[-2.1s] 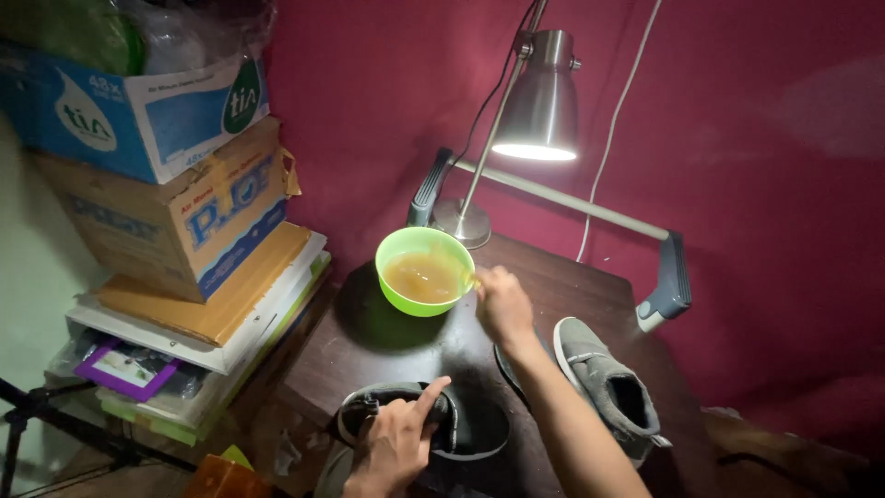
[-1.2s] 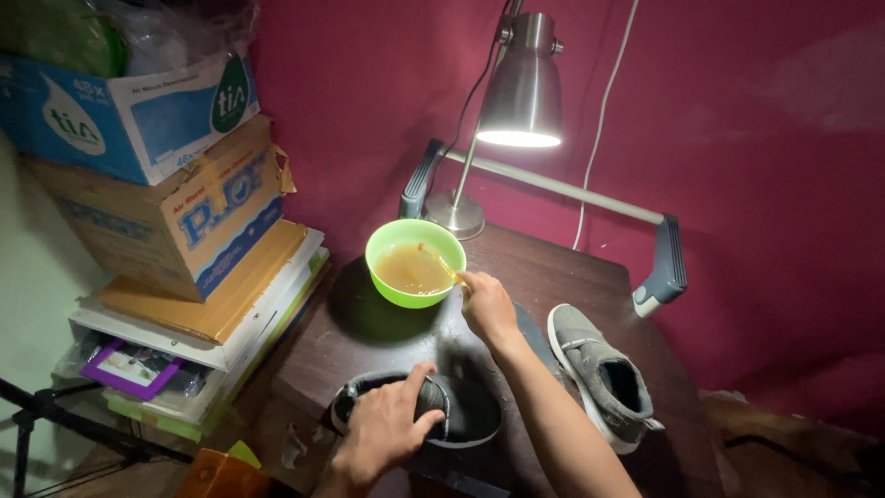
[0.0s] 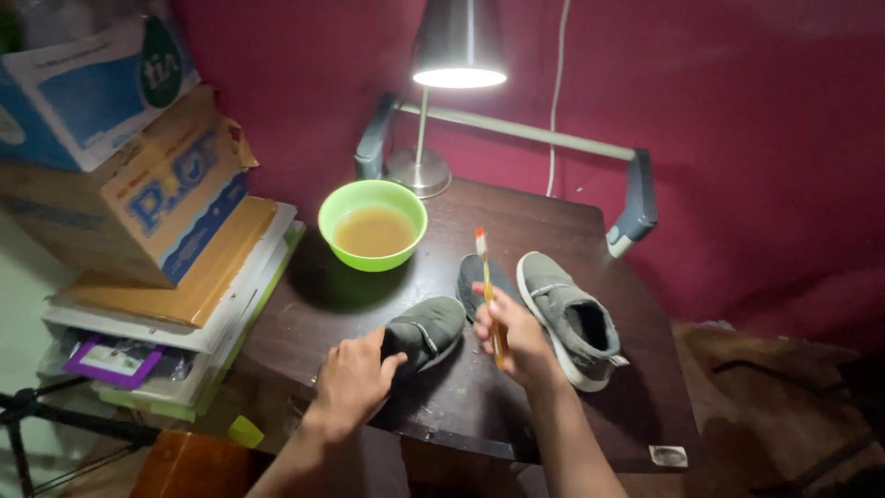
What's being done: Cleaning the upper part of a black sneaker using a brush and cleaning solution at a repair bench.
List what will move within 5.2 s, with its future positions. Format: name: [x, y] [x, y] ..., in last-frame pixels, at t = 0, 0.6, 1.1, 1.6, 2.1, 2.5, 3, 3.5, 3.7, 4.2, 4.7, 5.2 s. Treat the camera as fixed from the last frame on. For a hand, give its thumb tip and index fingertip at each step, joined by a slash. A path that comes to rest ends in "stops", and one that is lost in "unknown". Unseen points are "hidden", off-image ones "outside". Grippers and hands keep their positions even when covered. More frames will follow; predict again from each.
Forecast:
yellow toothbrush: [488, 288] [443, 344] [477, 318] [474, 311] [468, 320] [462, 322] [474, 306] [468, 321] [477, 320] [456, 347] [462, 317] [466, 298]
left hand: [403, 358]/[386, 344] [421, 395]/[424, 389] [418, 390]/[419, 378] [420, 393]/[424, 387] [417, 396]/[425, 386] [417, 394]/[417, 392] [409, 397]/[410, 385] [410, 389]/[408, 375] [406, 383]/[405, 373] [406, 379]/[404, 367] [404, 385]/[408, 372] [406, 381]/[415, 372]
right hand: [490, 303]/[474, 289] [486, 411]/[452, 346] [504, 372]/[483, 323] [491, 359]/[479, 318] [493, 375]/[473, 326] [489, 363]/[465, 324] [513, 350]/[481, 311] [505, 370]/[467, 323] [501, 359]/[481, 321] [470, 393]/[462, 352] [491, 358]/[465, 317] [474, 332]/[470, 301]

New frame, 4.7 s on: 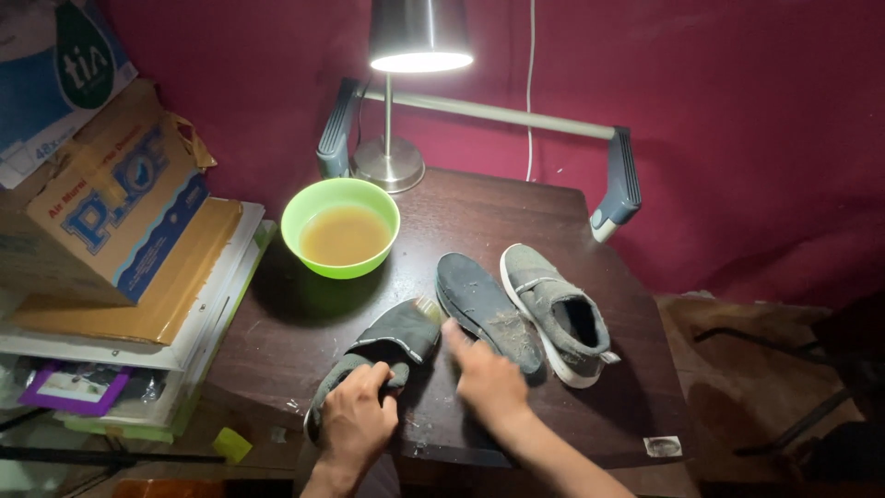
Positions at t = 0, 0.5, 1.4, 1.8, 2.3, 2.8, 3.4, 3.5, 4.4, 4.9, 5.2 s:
yellow toothbrush: [442, 322] [446, 302] [385, 372] [412, 348] [412, 386] [399, 392] [432, 324] [445, 323] [405, 358] [433, 346] [461, 339]
left hand: [385, 399]/[388, 384] [386, 395]/[396, 385] [388, 413]/[373, 393] [387, 407]/[372, 390] [387, 407]/[371, 389] [384, 405]/[363, 389] [384, 409]/[379, 391] [389, 404]/[390, 395] [388, 412]/[402, 403] [389, 405]/[394, 395] [383, 402]/[382, 387]
right hand: [476, 364]/[446, 322] [456, 338]/[451, 304] [418, 425]/[382, 372] [432, 396]/[415, 353] [441, 434]/[413, 386] [449, 457]/[405, 402] [466, 390]/[438, 324] [478, 378]/[451, 326] [430, 409]/[410, 360] [467, 408]/[438, 350] [484, 394]/[468, 342]

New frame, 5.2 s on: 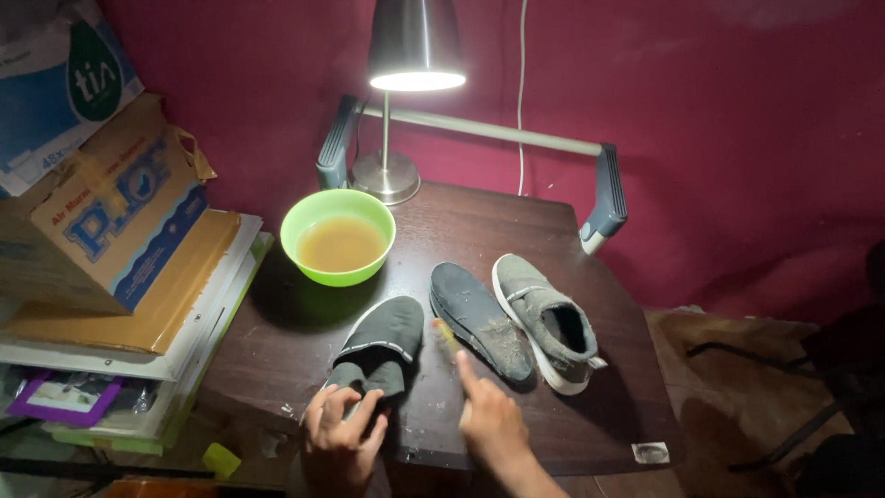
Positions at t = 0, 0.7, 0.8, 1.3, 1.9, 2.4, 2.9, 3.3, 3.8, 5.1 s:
black sneaker with white sole: [372, 362] [368, 367] [371, 364] [373, 372] [369, 377] [338, 389] [328, 401] stops
yellow toothbrush: [455, 349] [444, 338] [417, 363] [402, 367] [452, 326] [404, 374] [407, 327] [367, 459] [411, 363] [371, 238]
left hand: [378, 409]/[378, 394] [340, 379]/[329, 362] [341, 375]/[329, 360] [343, 386]/[332, 374] [331, 401]/[329, 371] [318, 379]/[321, 359] [286, 359]/[319, 342] [285, 366]/[319, 361] [295, 362]/[331, 353] [292, 364]/[326, 351]
right hand: [478, 402]/[462, 352] [476, 389]/[450, 344] [462, 419]/[429, 368] [435, 418]/[410, 370] [465, 373]/[459, 330] [445, 431]/[412, 373] [435, 361]/[417, 331] [426, 467]/[385, 460] [452, 394]/[420, 366] [393, 233]/[389, 242]

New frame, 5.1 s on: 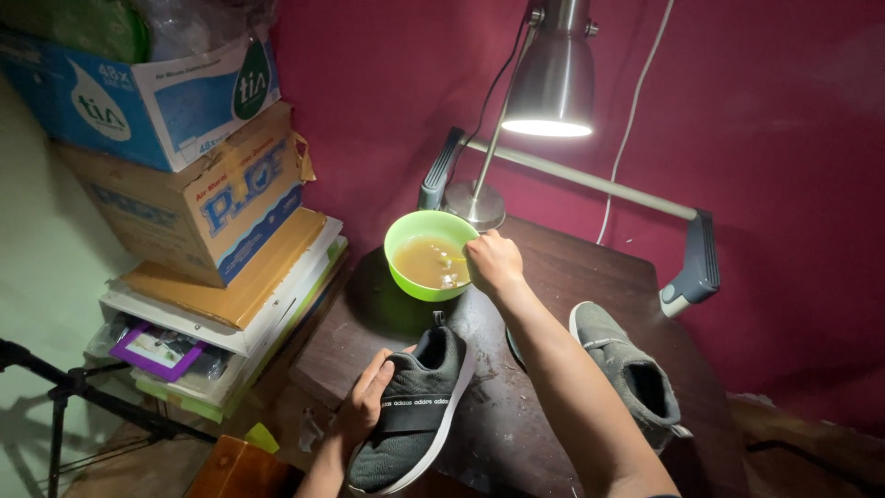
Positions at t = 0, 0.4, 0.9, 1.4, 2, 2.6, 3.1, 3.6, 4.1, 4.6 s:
black sneaker with white sole: [413, 408] [414, 407] [415, 407] [413, 408] [414, 407] [416, 411] [419, 410] [419, 411] [427, 420] [454, 414]
yellow toothbrush: [463, 259] [481, 248] [476, 255] [487, 235] [467, 261] [459, 397] [489, 375] [501, 374] [486, 373] [477, 411]
left hand: [392, 362]/[418, 357] [392, 361]/[419, 358] [411, 383]/[411, 368] [408, 382]/[407, 372] [407, 382]/[408, 370] [402, 381]/[409, 363] [404, 382]/[409, 368] [403, 382]/[410, 371] [413, 389]/[431, 353] [421, 377]/[436, 377]
right hand: [485, 258]/[479, 266] [497, 264]/[493, 254] [496, 280]/[483, 260] [498, 274]/[497, 241] [498, 307]/[475, 265] [494, 432]/[474, 402] [501, 425]/[504, 384] [507, 425]/[511, 379] [513, 424]/[501, 384] [478, 477]/[490, 421]

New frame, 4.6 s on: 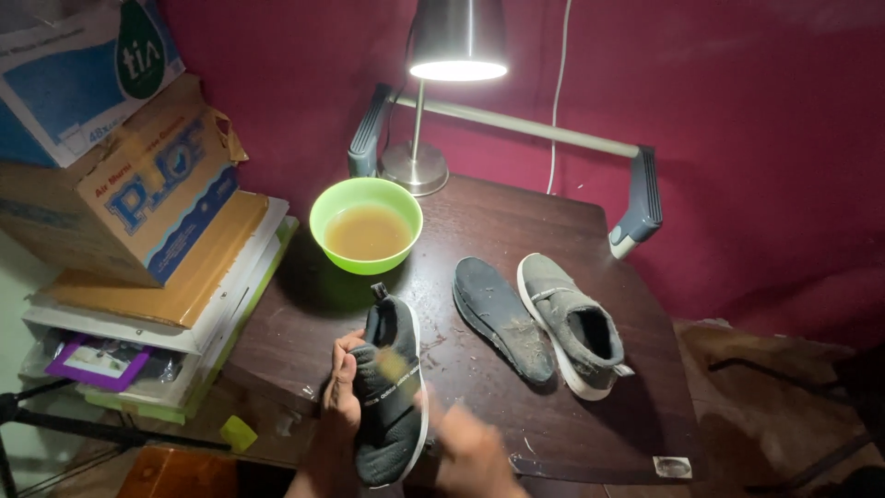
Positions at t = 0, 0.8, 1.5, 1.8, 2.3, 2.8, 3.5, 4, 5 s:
black sneaker with white sole: [389, 389] [415, 378] [417, 374] [420, 376] [424, 374] [432, 372] [429, 370] [425, 368] [422, 372]
yellow toothbrush: [409, 383] [429, 373] [430, 368] [439, 356] [486, 327] [445, 382] [442, 387] [452, 379] [439, 403]
left hand: [347, 357]/[369, 353] [388, 363]/[391, 339] [392, 362]/[395, 354] [390, 364]/[391, 364] [391, 361]/[393, 361] [414, 407]/[403, 378] [413, 400]/[403, 381] [414, 396]/[412, 369] [398, 358]/[395, 367]
right hand: [415, 448]/[421, 391] [465, 435]/[443, 383] [450, 429]/[441, 369] [456, 403]/[451, 360] [526, 383]/[497, 333] [472, 454]/[460, 395] [468, 461]/[453, 399] [483, 450]/[464, 390] [477, 468]/[455, 408]

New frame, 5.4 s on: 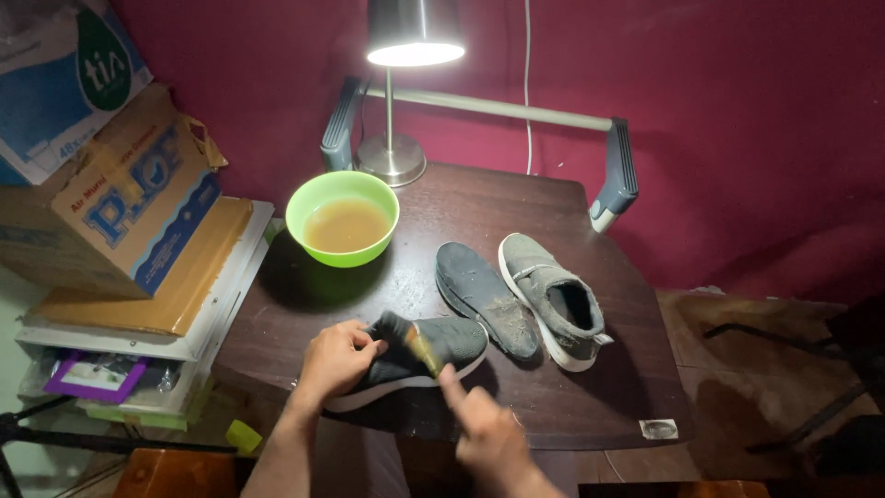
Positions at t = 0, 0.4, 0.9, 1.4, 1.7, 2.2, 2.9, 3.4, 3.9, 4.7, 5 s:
black sneaker with white sole: [405, 358] [405, 348] [401, 327] [391, 332] [394, 331] [396, 335] [394, 337] [394, 336] [326, 356] [359, 355] [359, 355]
yellow toothbrush: [434, 362] [395, 405] [421, 358] [396, 375] [377, 382] [399, 349] [438, 337] [395, 367] [440, 380] [408, 419] [417, 395]
left hand: [382, 343]/[374, 362] [358, 341]/[350, 354] [373, 396]/[325, 336] [371, 388]/[326, 342] [373, 390]/[321, 357] [373, 397]/[326, 351] [368, 397]/[324, 349] [373, 394]/[329, 351] [357, 412]/[316, 400] [368, 411]/[358, 414] [365, 429]/[356, 431]
right hand: [476, 433]/[446, 374] [438, 463]/[412, 414] [438, 428]/[431, 371] [428, 432]/[408, 385] [416, 429]/[387, 391] [413, 407]/[413, 359] [473, 374]/[452, 346] [428, 406]/[402, 381] [451, 383]/[464, 432] [447, 449]/[421, 421] [454, 419]/[434, 399]

